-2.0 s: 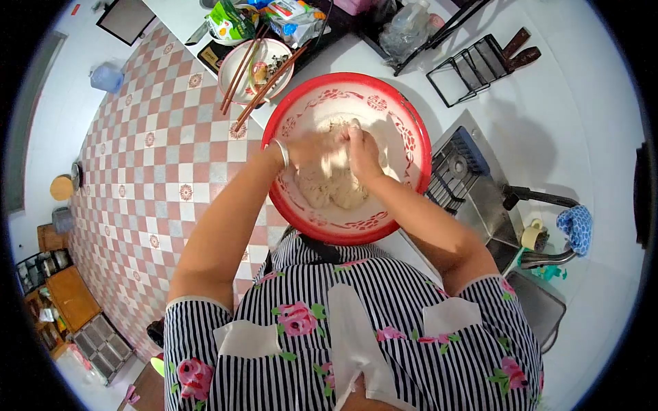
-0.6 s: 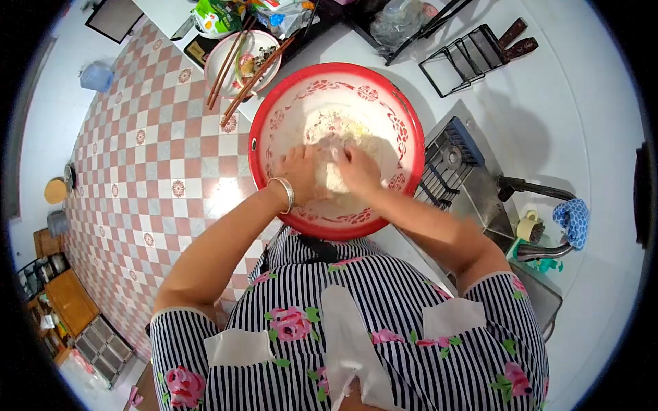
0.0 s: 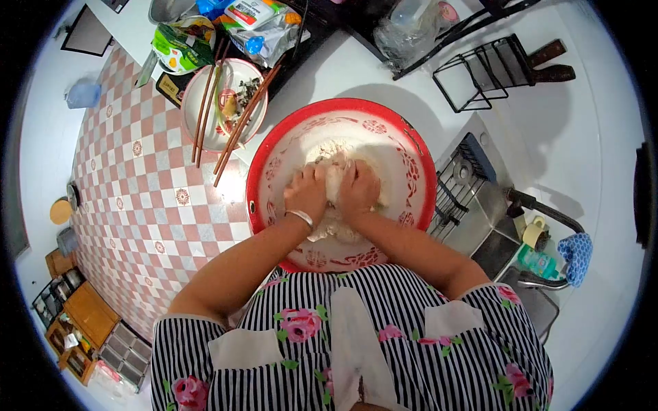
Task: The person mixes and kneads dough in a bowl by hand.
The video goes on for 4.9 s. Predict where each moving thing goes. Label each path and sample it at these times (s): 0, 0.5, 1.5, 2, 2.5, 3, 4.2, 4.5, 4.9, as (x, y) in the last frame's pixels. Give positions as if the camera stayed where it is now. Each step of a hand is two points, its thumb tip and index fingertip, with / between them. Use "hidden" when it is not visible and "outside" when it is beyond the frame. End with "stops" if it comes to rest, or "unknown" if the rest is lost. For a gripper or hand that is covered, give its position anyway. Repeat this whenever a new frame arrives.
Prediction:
lump of pale dough: (334, 200) (338, 205) (339, 208) (341, 199) (341, 230) (342, 195) (353, 191) (349, 201) (348, 201)
left hand: (318, 188)/(319, 171) (327, 203)/(311, 167) (328, 207)/(332, 184) (326, 173)/(317, 148) (337, 230)/(323, 204) (316, 178)/(310, 163) (327, 200)/(320, 187) (338, 201)/(319, 179) (331, 206)/(325, 190)
right hand: (349, 167)/(351, 171) (351, 215)/(361, 168) (352, 187)/(352, 183) (344, 134)/(346, 146) (349, 203)/(354, 195) (333, 154)/(338, 157) (331, 169)/(337, 172) (319, 162)/(329, 157) (368, 181)/(366, 156)

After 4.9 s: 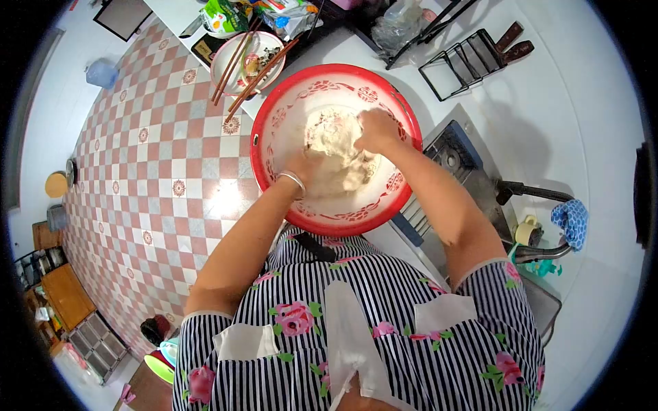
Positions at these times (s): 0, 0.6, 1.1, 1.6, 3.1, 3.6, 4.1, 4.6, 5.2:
lump of pale dough: (341, 159) (344, 169) (337, 158) (343, 161) (338, 179) (333, 150) (337, 158) (338, 169) (335, 157)
left hand: (326, 162)/(321, 152) (339, 166)/(333, 140) (330, 157)/(332, 134) (339, 143)/(333, 114) (331, 154)/(326, 153) (328, 112)/(323, 115) (331, 103)/(325, 109) (334, 150)/(333, 148) (327, 107)/(323, 119)
right hand: (361, 139)/(360, 119) (347, 140)/(341, 144) (342, 127)/(341, 133) (341, 98)/(339, 116) (345, 143)/(348, 154) (334, 104)/(335, 114) (336, 97)/(335, 111) (344, 142)/(345, 149) (330, 102)/(333, 108)

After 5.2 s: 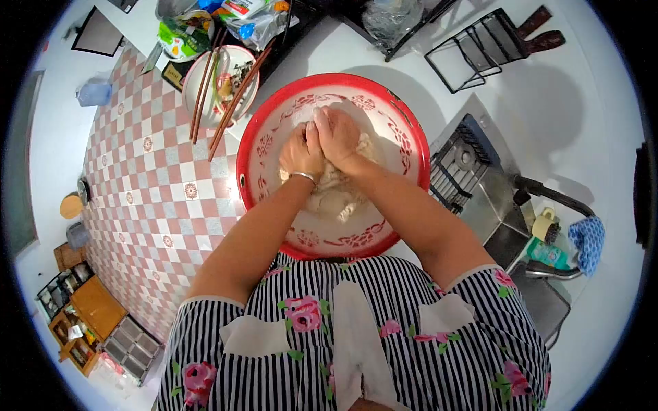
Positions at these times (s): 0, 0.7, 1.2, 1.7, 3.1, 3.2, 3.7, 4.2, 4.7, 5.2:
lump of pale dough: (329, 179) (315, 172) (318, 173) (324, 172) (338, 184) (334, 198) (322, 175) (329, 183) (326, 201) (329, 178)
left hand: (314, 126)/(313, 135) (318, 133)/(312, 127) (305, 151)/(306, 145) (297, 130)/(295, 132) (318, 157)/(322, 156) (314, 178)/(315, 177) (307, 142)/(309, 140) (296, 130)/(305, 138) (306, 164)/(321, 167) (308, 121)/(317, 128)
right hand: (317, 117)/(323, 120) (323, 166)/(324, 145) (320, 142)/(324, 139) (305, 120)/(313, 123) (348, 119)/(340, 137) (348, 153)/(344, 163) (320, 131)/(323, 135) (313, 114)/(321, 126) (336, 176)/(338, 175) (331, 117)/(334, 123)

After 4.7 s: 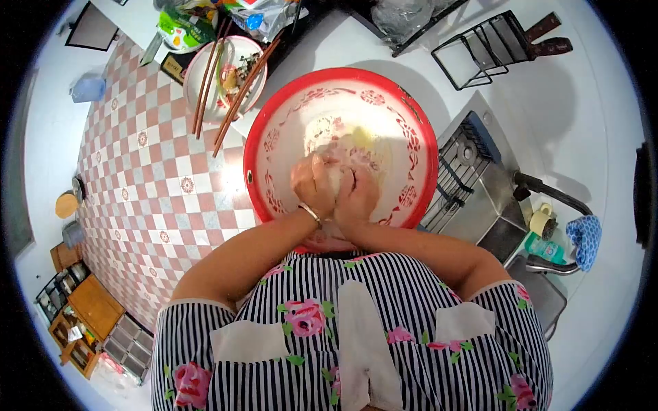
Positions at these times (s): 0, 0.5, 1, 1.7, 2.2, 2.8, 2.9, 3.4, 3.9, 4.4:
lump of pale dough: (335, 197) (337, 174) (344, 195) (340, 167) (345, 195) (338, 180) (337, 171) (337, 168) (346, 208) (343, 165)
left hand: (316, 159)/(330, 163) (317, 115)/(324, 122) (332, 162)/(332, 157) (322, 109)/(324, 114) (328, 160)/(328, 164) (330, 152)/(330, 147) (330, 136)/(327, 134) (319, 106)/(313, 111) (339, 188)/(341, 180) (335, 126)/(336, 127)
right hand: (346, 171)/(347, 171) (340, 111)/(342, 118) (349, 152)/(350, 155) (339, 102)/(339, 111) (338, 156)/(344, 165) (340, 147)/(340, 147) (334, 128)/(336, 132) (328, 100)/(330, 106) (353, 171)/(354, 173) (350, 120)/(348, 132)

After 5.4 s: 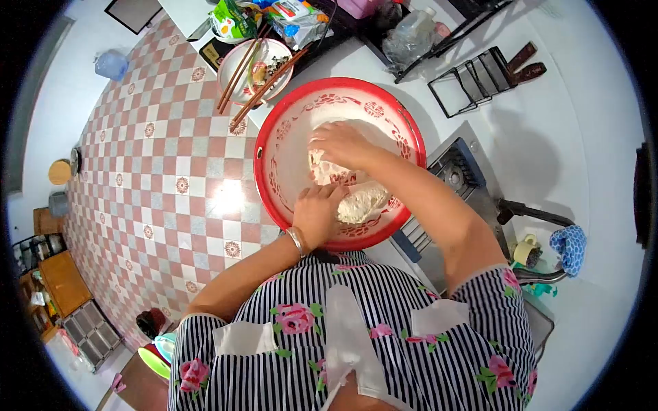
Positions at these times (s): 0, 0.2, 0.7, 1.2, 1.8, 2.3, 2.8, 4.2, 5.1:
lump of pale dough: (359, 203) (355, 201) (355, 201) (353, 202) (355, 199) (355, 200) (352, 202) (333, 143) (333, 143)
left hand: (344, 220)/(344, 189) (339, 219)/(338, 189) (333, 216)/(340, 190) (332, 217)/(339, 190) (332, 218)/(337, 190) (333, 218)/(337, 189) (333, 218)/(338, 189) (284, 158)/(282, 139) (286, 161)/(280, 146)
right hand: (321, 158)/(312, 147) (327, 143)/(324, 137) (336, 142)/(340, 142) (320, 158)/(317, 156) (368, 151)/(374, 153) (328, 142)/(325, 141) (309, 170)/(308, 169) (309, 192)/(309, 191) (301, 188)/(298, 184)

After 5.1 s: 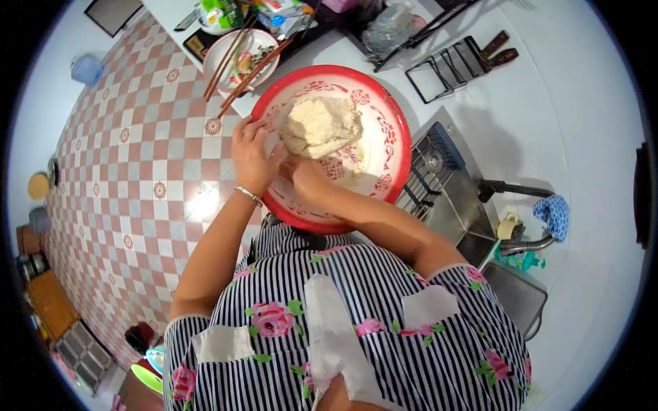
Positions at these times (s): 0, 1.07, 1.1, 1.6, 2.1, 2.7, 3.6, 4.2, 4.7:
left hand: (277, 145)/(272, 129) (312, 179)/(303, 172) (319, 182)/(309, 175) (337, 157)/(341, 151) (315, 156)/(326, 156) (347, 167)/(345, 163) (317, 126)/(316, 122) (311, 195)/(309, 184) (321, 148)/(325, 140)
right hand: (290, 175)/(287, 171) (345, 158)/(346, 154) (345, 152)/(341, 153) (388, 152)/(347, 131) (305, 198)/(308, 164) (340, 144)/(345, 119) (334, 118)/(329, 118) (339, 192)/(340, 186) (335, 149)/(334, 144)

